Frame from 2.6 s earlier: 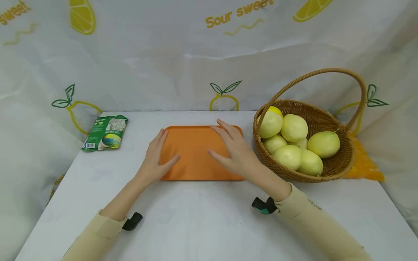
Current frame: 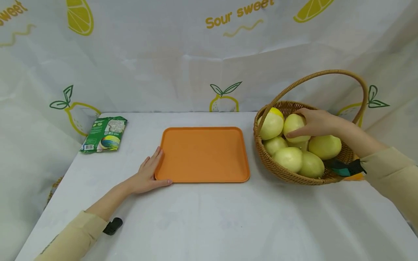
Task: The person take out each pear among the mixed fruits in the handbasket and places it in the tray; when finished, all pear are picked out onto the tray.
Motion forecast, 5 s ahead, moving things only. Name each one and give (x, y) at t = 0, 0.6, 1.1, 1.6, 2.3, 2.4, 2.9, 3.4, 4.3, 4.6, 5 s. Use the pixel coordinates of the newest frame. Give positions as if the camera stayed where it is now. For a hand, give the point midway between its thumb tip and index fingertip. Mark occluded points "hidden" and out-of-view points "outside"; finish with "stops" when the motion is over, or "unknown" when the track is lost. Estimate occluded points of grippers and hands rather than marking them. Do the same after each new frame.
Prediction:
pale yellow-green pear: (296, 128) (299, 127) (289, 132) (255, 141) (214, 149) (211, 149) (198, 146) (187, 139) (175, 132) stops
right hand: (297, 124) (301, 123) (293, 129) (259, 138) (216, 149) (213, 149) (201, 145) (190, 138) (178, 132) stops

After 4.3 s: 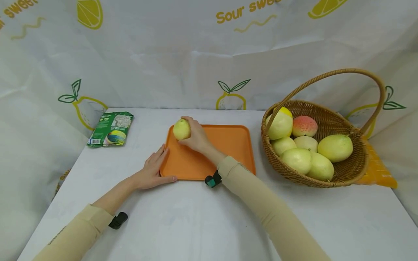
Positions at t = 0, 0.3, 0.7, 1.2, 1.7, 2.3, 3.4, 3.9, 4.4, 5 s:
right hand: (184, 129) (185, 128) (187, 128) (188, 129) (191, 129) (200, 137) (234, 156) (267, 148) (294, 143) (300, 154)

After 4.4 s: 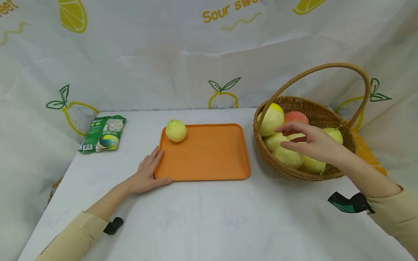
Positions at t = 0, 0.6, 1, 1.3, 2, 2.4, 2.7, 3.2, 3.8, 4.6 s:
pale yellow-green pear: (288, 155) (288, 155) (288, 155) (288, 155) (288, 152) (288, 148) (288, 144) (283, 137) (254, 139) (222, 145)
right hand: (284, 139) (291, 149) (292, 156) (292, 156) (291, 154) (291, 148) (294, 141) (287, 134) (258, 136) (225, 142)

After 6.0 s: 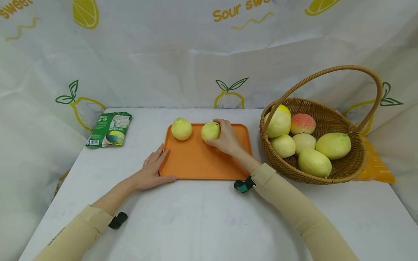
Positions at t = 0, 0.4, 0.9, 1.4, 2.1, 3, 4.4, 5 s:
right hand: (215, 131) (213, 128) (212, 128) (212, 127) (217, 127) (236, 136) (289, 118) (283, 118)

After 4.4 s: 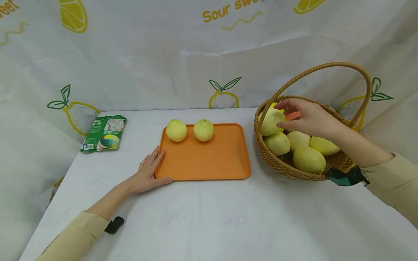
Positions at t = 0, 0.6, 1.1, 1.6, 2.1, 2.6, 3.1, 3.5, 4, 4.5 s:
pale yellow-green pear: (272, 121) (272, 121) (270, 122) (271, 121) (274, 123) (279, 126) (282, 134) (278, 139) (261, 148) (241, 154)
right hand: (282, 117) (276, 117) (273, 122) (275, 121) (277, 124) (284, 126) (286, 131) (280, 139) (263, 148) (245, 153)

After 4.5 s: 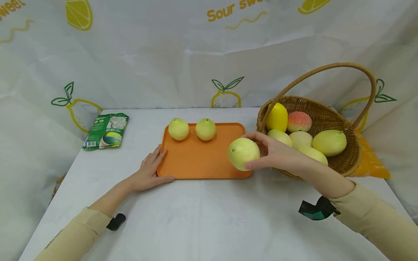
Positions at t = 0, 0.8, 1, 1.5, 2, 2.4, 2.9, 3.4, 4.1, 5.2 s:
pale yellow-green pear: (244, 154) (228, 148) (227, 144) (229, 133) (231, 130) stops
right hand: (248, 152) (234, 146) (234, 141) (236, 130) (238, 127) (238, 126) (239, 124) (239, 125) (238, 122) (249, 134)

